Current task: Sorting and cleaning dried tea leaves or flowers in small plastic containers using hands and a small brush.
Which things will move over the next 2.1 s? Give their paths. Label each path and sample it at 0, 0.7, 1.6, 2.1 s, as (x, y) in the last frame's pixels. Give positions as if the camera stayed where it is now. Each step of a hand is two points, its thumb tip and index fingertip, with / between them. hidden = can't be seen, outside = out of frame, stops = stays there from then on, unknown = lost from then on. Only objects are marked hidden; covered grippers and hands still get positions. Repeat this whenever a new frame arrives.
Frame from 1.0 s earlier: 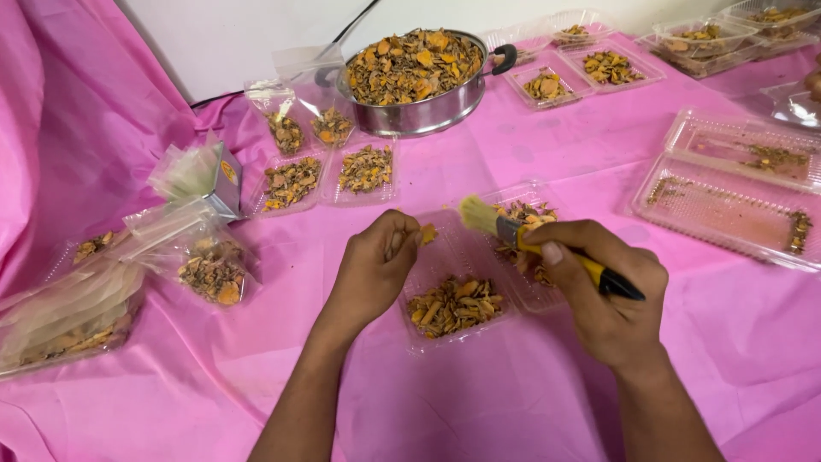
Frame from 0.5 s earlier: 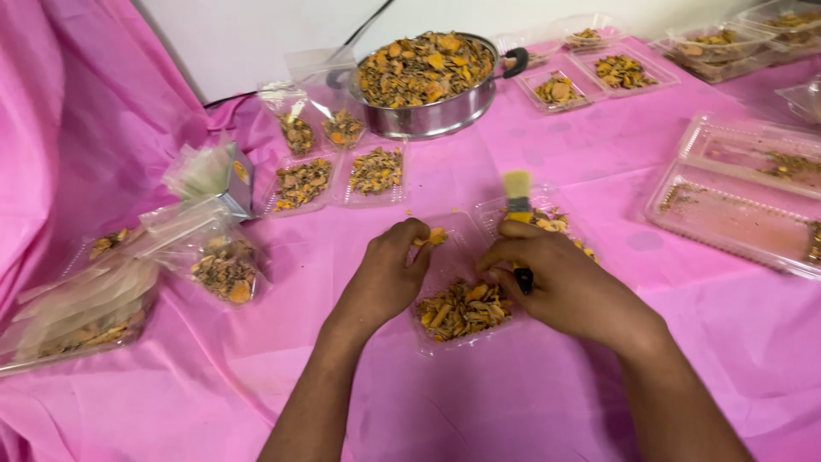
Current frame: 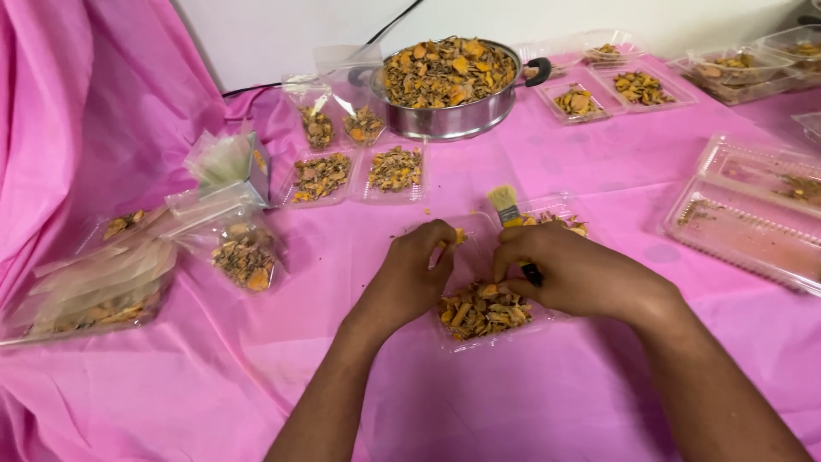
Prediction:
small brush with yellow and black handle: (517, 234) (527, 240) (565, 295) (552, 319)
left hand: (450, 256)/(458, 251) (473, 286)/(480, 285) (443, 263)/(445, 265) (437, 265)/(445, 263)
right hand: (510, 290)/(498, 286) (502, 285)/(491, 279) (598, 332)/(552, 273) (569, 329)/(538, 309)

